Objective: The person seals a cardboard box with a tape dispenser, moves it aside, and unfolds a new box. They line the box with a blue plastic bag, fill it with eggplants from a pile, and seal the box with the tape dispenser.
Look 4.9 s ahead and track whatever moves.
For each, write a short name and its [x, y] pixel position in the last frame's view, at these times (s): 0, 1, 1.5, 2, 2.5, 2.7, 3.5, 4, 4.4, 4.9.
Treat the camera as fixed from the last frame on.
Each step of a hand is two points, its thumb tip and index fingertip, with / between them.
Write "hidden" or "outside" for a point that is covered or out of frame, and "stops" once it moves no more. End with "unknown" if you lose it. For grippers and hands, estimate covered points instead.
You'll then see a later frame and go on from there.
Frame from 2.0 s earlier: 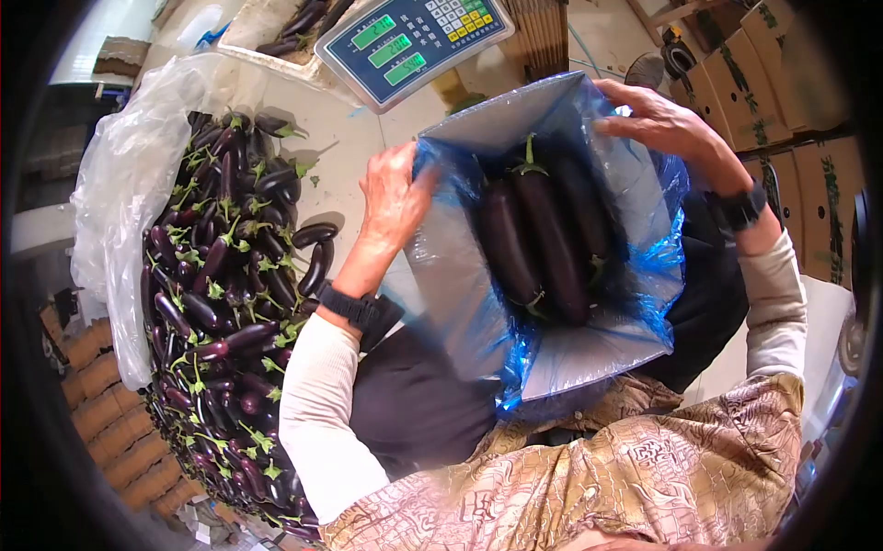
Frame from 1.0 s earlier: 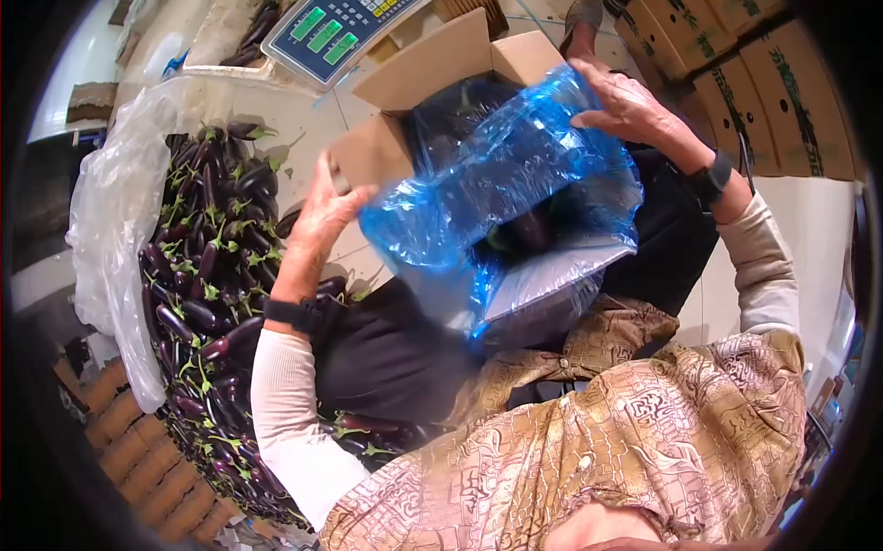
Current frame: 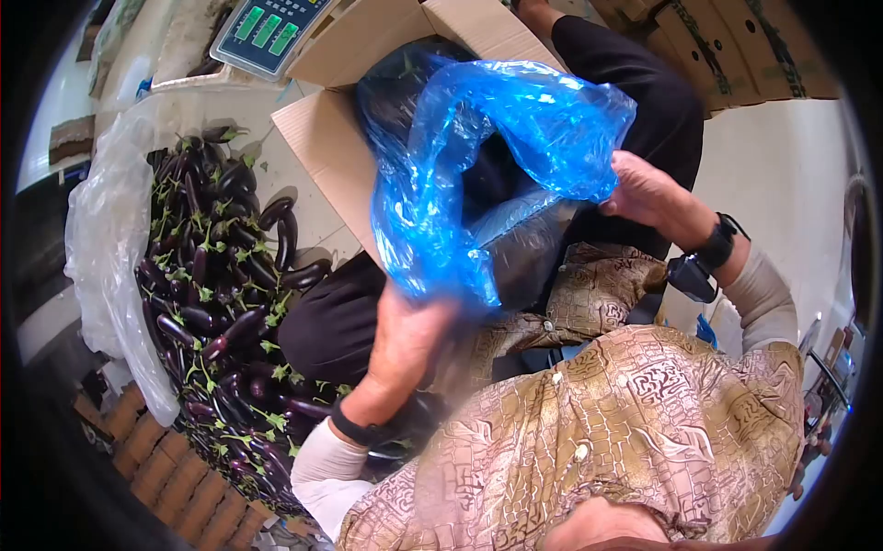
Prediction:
cardboard box: [435, 145] [435, 145] [435, 145] [435, 145] [428, 136] [430, 135] [438, 125] [410, 102] [406, 96] [384, 107]
blue plastic bag: [476, 172] [444, 142] [449, 131] [434, 130] [427, 129] [436, 107] stops
left hand: [462, 290]/[448, 259] [424, 141]/[426, 133] [450, 160]/[453, 134] [475, 214]/[479, 211] [460, 218]/[467, 210] [388, 119]/[389, 78] [440, 155]/[397, 78] [411, 157]/[384, 63] [412, 163]/[384, 66] [274, 89]/[234, 90]
right hand: [590, 159]/[575, 167] [451, 162]/[436, 146] [504, 148]/[478, 125] [504, 196]/[501, 197] [527, 208]/[521, 192] [495, 163]/[480, 140] [507, 207]/[457, 155] [455, 171]/[414, 128] [490, 36]/[475, 35] [413, 85]/[419, 13]

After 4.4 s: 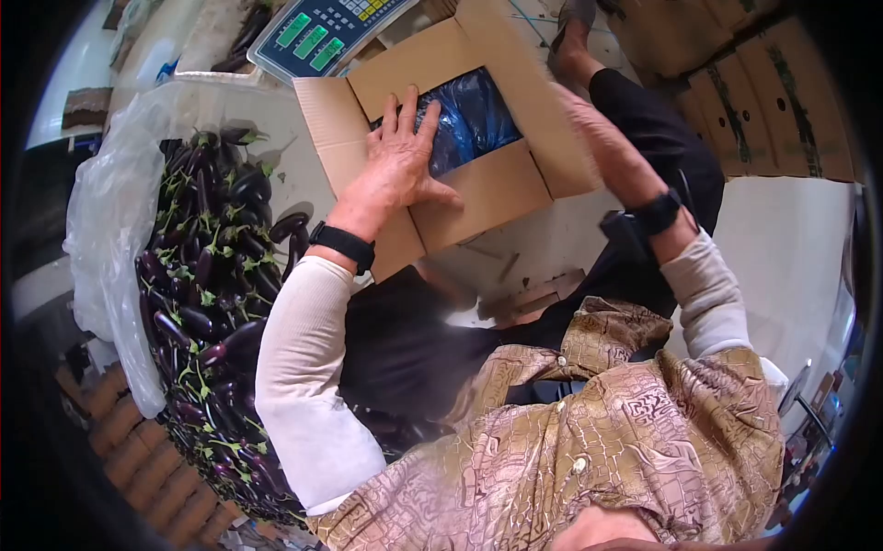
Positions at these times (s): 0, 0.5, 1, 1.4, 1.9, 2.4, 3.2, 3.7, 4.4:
cardboard box: [448, 138] [424, 144] [448, 136] [447, 143] [460, 134] [460, 143] [470, 171] [466, 160] [464, 162]
yellow tape dispenser: hidden hidden hidden hidden hidden [640, 160] [643, 143] [536, 68] [461, 54]
left hand: [448, 207]/[431, 104] [319, 112]/[272, 102] [433, 61]/[384, 39] [431, 60]/[399, 35] [429, 56]/[400, 37] [426, 53]/[401, 29] [446, 66]/[425, 58] [437, 62]/[419, 58] [438, 65]/[426, 68]
right hand: [545, 94]/[526, 87] [459, 129]/[473, 54] [456, 134]/[453, 63] [480, 114]/[467, 65] [751, 149]/[744, 126] [668, 182]/[668, 160] [645, 155]/[651, 143] [519, 49]/[507, 24] [478, 81]/[465, 37]

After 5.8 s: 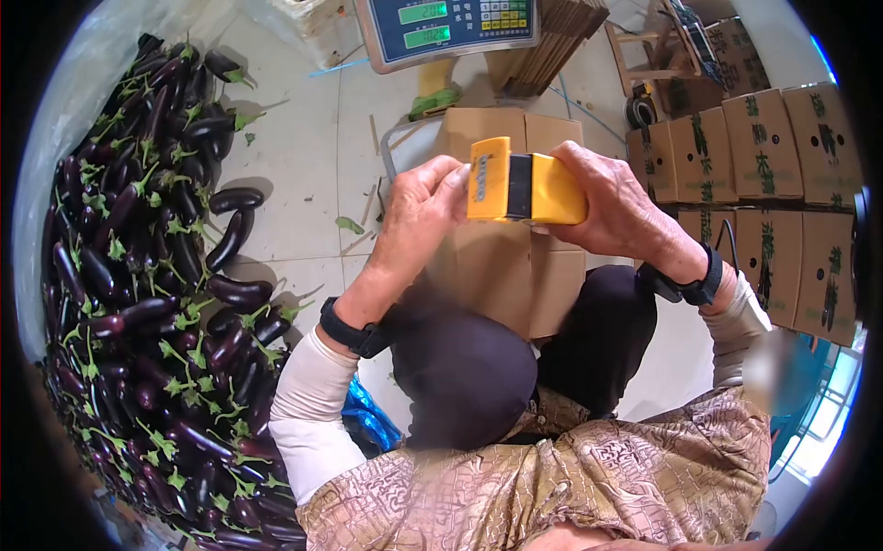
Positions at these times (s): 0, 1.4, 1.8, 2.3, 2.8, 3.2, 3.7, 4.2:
cardboard box: [513, 234] [505, 226] [530, 201] [550, 196] [550, 186] [548, 188] [540, 229] [529, 229]
yellow tape dispenser: [524, 186] [563, 217] [563, 222] [563, 224] [562, 227] [562, 228] [562, 223] [573, 220]
left hand: [467, 167]/[476, 186] [436, 211]/[431, 205] [437, 141]/[433, 125] [587, 127]/[601, 114] [595, 119]/[585, 128] [599, 115]/[580, 128] [588, 136]/[587, 126] [580, 137]/[577, 129]
right hand: [545, 223]/[562, 170] [593, 238]/[597, 194] [596, 236]/[601, 192] [602, 242]/[605, 197] [603, 238]/[599, 197] [604, 239]/[598, 197] [598, 230]/[601, 196] [604, 227]/[608, 185]

